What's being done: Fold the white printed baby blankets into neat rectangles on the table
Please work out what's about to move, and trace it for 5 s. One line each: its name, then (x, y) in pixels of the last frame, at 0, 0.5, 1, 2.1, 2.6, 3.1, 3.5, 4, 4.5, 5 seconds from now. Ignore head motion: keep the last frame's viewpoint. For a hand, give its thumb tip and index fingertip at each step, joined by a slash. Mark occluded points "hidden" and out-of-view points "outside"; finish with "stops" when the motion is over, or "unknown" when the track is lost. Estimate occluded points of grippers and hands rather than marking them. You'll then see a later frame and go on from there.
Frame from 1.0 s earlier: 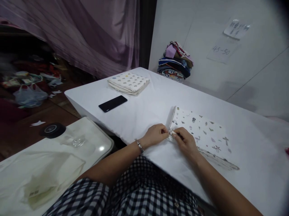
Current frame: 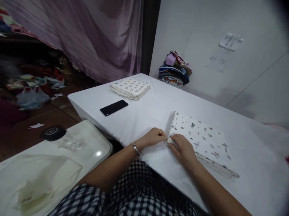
folded white blanket with leaf and animal print: (200, 139) (199, 138) (198, 137) (201, 136) (201, 136) (201, 136) (200, 137) (199, 137) (197, 128) (193, 129)
left hand: (166, 138)/(166, 140) (173, 118)/(171, 122) (174, 113)/(176, 110) (181, 119)/(181, 116) (185, 132)/(186, 124) (181, 134)/(182, 126) (176, 127)/(172, 119) (177, 127)/(169, 119) (178, 113)/(172, 103) (173, 119)/(167, 110)
right hand: (170, 144)/(169, 140) (168, 144)/(168, 140) (168, 143)/(167, 139) (168, 142)/(164, 136) (208, 149)/(204, 140) (223, 150)/(221, 144) (220, 142)/(219, 145) (218, 140)/(215, 142) (216, 135)/(216, 137) (216, 148)/(220, 145)

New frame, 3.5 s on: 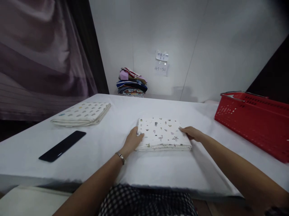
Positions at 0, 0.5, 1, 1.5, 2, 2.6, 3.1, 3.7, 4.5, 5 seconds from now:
folded white blanket with leaf and animal print: (163, 133) (162, 133) (159, 127) (157, 129) stops
left hand: (143, 134)/(139, 128) (144, 133)/(137, 130) (141, 121)/(134, 114) (139, 129)/(133, 121) (153, 136)/(153, 135) (158, 137)/(158, 139) (162, 138)/(161, 141) (162, 139)/(162, 140) (138, 133)/(137, 135) (133, 131)/(132, 135)
right hand: (179, 129)/(181, 131) (177, 128)/(176, 131) (175, 125)/(175, 126) (176, 135)/(180, 131) (171, 140)/(169, 141) (170, 137)/(166, 139) (171, 138)/(167, 140) (168, 140)/(167, 142) (169, 145)/(166, 146) (157, 151)/(154, 139)

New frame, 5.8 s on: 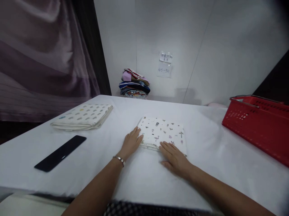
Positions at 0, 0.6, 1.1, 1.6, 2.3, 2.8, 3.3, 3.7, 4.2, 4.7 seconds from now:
left hand: (142, 136)/(141, 130) (141, 136)/(141, 129) (138, 134)/(133, 131) (139, 137)/(136, 138) (135, 120)/(131, 118) (149, 143)/(151, 140) (144, 128)/(145, 126) (137, 124)/(136, 121) (131, 125)/(131, 126) (140, 130)/(137, 135)
right hand: (163, 160)/(159, 145) (177, 142)/(176, 134) (177, 126)/(178, 123) (177, 126)/(176, 125) (176, 131)/(176, 129) (172, 142)/(168, 136) (160, 164)/(153, 152) stops

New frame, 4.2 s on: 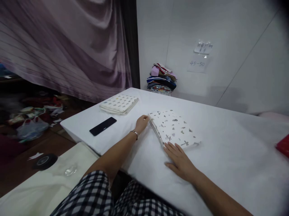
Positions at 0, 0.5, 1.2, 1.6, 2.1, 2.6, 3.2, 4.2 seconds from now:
left hand: (149, 118)/(149, 118) (156, 124)/(153, 128) (156, 122)/(153, 127) (159, 122)/(157, 122) (162, 129)/(160, 131) (161, 129)/(160, 131) stops
right hand: (168, 163)/(163, 148) (168, 162)/(163, 149) (169, 162)/(163, 150) (168, 162)/(163, 148) (173, 154)/(171, 139) (192, 136)/(192, 131) (180, 118)/(181, 122) (171, 113)/(174, 112)

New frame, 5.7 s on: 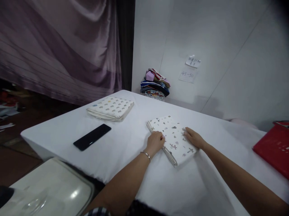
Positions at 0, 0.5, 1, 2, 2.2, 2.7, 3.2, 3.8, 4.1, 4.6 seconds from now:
folded white blanket with leaf and animal print: (172, 138) (173, 138) (174, 138) (174, 139) (174, 139) (175, 139) (176, 138) stops
left hand: (163, 138)/(162, 141) (163, 138)/(162, 141) (174, 152)/(173, 150) (175, 168)/(177, 165) (175, 167)/(177, 164) (155, 129)/(153, 132) unknown
right hand: (184, 133)/(183, 128) (194, 139)/(194, 143) (199, 141)/(196, 143) (189, 148)/(187, 141) (188, 150)/(185, 143) (172, 165)/(170, 158) (173, 164)/(168, 159) (173, 164)/(168, 158) (174, 163)/(168, 157) (174, 166)/(168, 158)

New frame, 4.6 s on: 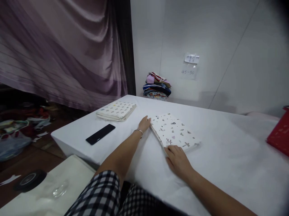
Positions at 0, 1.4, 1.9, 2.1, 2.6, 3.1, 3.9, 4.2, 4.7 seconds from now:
left hand: (150, 119)/(149, 117) (152, 130)/(156, 127) (153, 131)/(156, 129) (153, 131)/(157, 130) (154, 130)/(157, 130) (154, 131)/(157, 131) (154, 131)/(157, 130) (153, 135)/(157, 129) (155, 132)/(158, 129)
right hand: (169, 156)/(163, 150) (162, 137)/(162, 140) (161, 137)/(161, 140) (160, 138)/(162, 140) (162, 139)/(163, 140) (160, 141)/(162, 140) (163, 138)/(162, 140) (162, 139)/(162, 140) (163, 138)/(162, 137)

